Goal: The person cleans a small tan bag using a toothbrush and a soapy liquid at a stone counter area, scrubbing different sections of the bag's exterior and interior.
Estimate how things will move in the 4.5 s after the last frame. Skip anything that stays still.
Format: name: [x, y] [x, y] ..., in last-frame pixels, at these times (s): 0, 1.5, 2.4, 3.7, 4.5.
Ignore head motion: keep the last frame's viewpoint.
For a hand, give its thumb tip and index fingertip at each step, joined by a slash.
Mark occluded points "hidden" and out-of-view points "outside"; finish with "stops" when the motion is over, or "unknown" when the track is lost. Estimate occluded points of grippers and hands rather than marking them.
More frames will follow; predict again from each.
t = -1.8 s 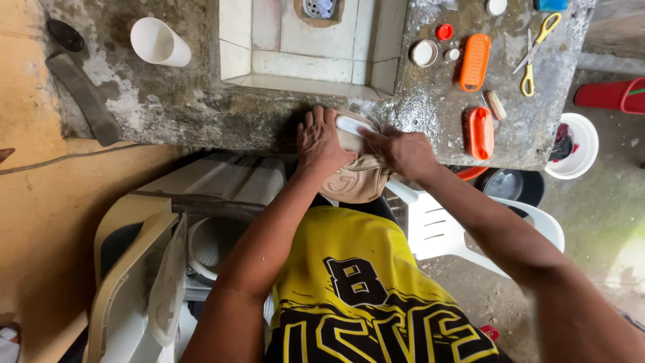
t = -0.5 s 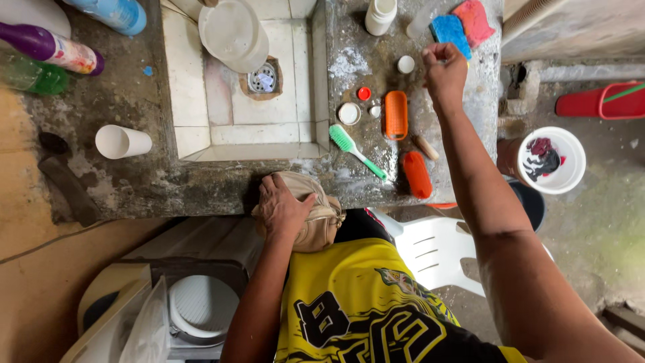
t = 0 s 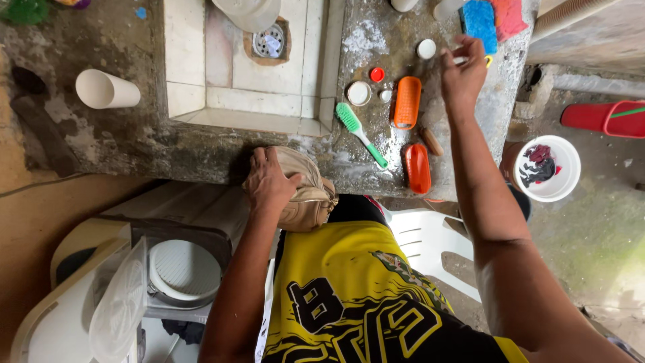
small clear plastic bottle: [447, 8] [411, 95] [426, 100] [419, 104] [425, 102]
orange perforated soap tray: [406, 102] [406, 102] [432, 77] stops
left hand: [300, 177]/[271, 151] [289, 154]/[275, 159] stops
right hand: [442, 49]/[455, 40] [399, 106]/[402, 91] [410, 109]/[419, 96] [403, 109]/[412, 96] [413, 105]/[423, 94]

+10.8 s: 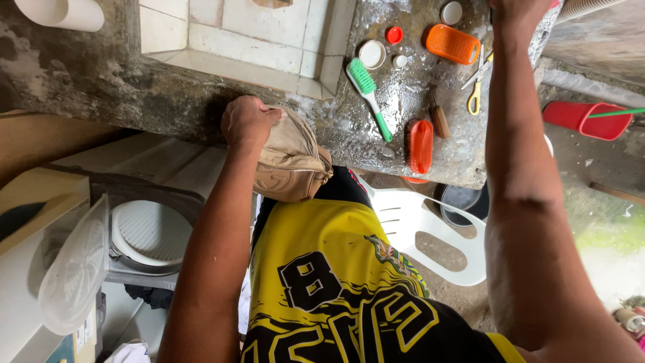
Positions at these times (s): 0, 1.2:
small translucent bottle cap: [400, 61] [312, 130]

